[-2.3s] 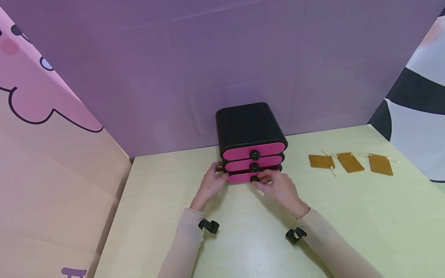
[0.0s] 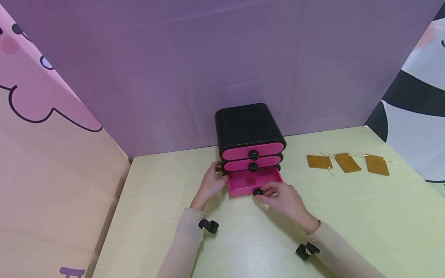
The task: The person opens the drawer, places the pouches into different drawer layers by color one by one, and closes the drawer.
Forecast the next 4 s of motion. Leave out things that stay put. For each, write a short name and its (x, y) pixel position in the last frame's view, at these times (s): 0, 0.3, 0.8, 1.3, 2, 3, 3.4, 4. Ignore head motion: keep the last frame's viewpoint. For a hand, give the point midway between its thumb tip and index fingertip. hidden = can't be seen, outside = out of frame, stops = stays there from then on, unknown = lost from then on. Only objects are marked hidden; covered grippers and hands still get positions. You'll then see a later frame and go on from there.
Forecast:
right hand: (267, 193) (268, 196) (266, 200) (264, 200) (265, 201) (269, 199) (277, 189) (283, 180)

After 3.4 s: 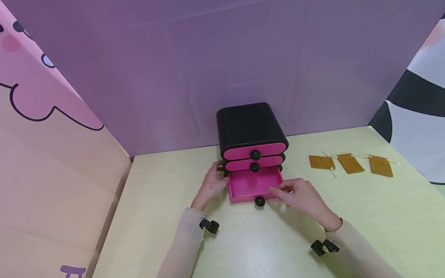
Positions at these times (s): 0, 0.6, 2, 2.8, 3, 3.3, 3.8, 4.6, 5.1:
right hand: (278, 190) (285, 181) (299, 169) (312, 160) (316, 159) (321, 158) (325, 160) (324, 164) (324, 165)

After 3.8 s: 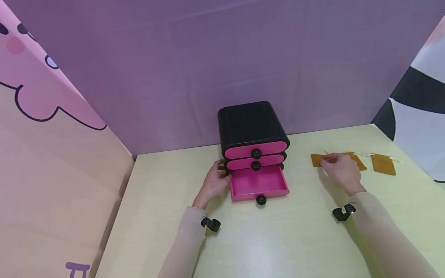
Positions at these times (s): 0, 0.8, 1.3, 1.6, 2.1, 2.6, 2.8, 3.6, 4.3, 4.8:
mustard drawstring pouch: (321, 160) (321, 160) (321, 161) (321, 161) (320, 161) (322, 162) (321, 162) (308, 168) (299, 172) (286, 177)
right hand: (326, 158) (326, 162) (326, 164) (326, 163) (327, 164) (329, 162) (327, 162) (314, 168) (305, 172) (295, 176)

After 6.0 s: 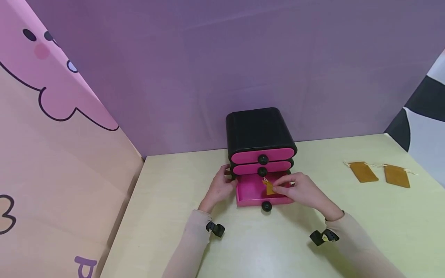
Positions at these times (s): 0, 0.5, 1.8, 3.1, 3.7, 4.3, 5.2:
right hand: (280, 187) (278, 186) (283, 183) (303, 176) (317, 171) (331, 170) (350, 169)

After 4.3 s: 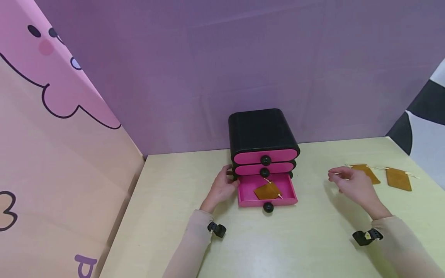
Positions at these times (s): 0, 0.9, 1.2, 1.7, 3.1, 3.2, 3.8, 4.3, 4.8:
mustard drawstring pouch: (367, 172) (367, 172) (367, 172) (361, 172) (358, 174) (358, 174) (357, 174) (355, 177) (354, 179)
right hand: (333, 172) (352, 171) (358, 172) (366, 174) (367, 176) (367, 176) (365, 176) (363, 177) (362, 178)

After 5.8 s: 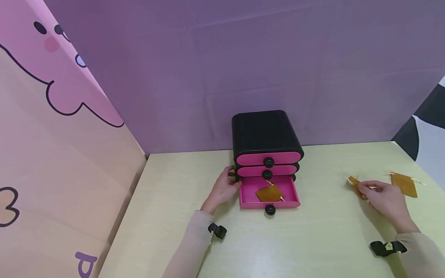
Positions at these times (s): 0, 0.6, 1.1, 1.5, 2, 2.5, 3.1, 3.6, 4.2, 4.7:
mustard drawstring pouch: (356, 185) (353, 185) (350, 187) (348, 189) (345, 189) (343, 189) (341, 190) (339, 190) (335, 191) (330, 192)
right hand: (364, 184) (361, 184) (357, 185) (355, 187) (352, 187) (350, 188) (349, 188) (346, 188) (342, 189) (337, 190)

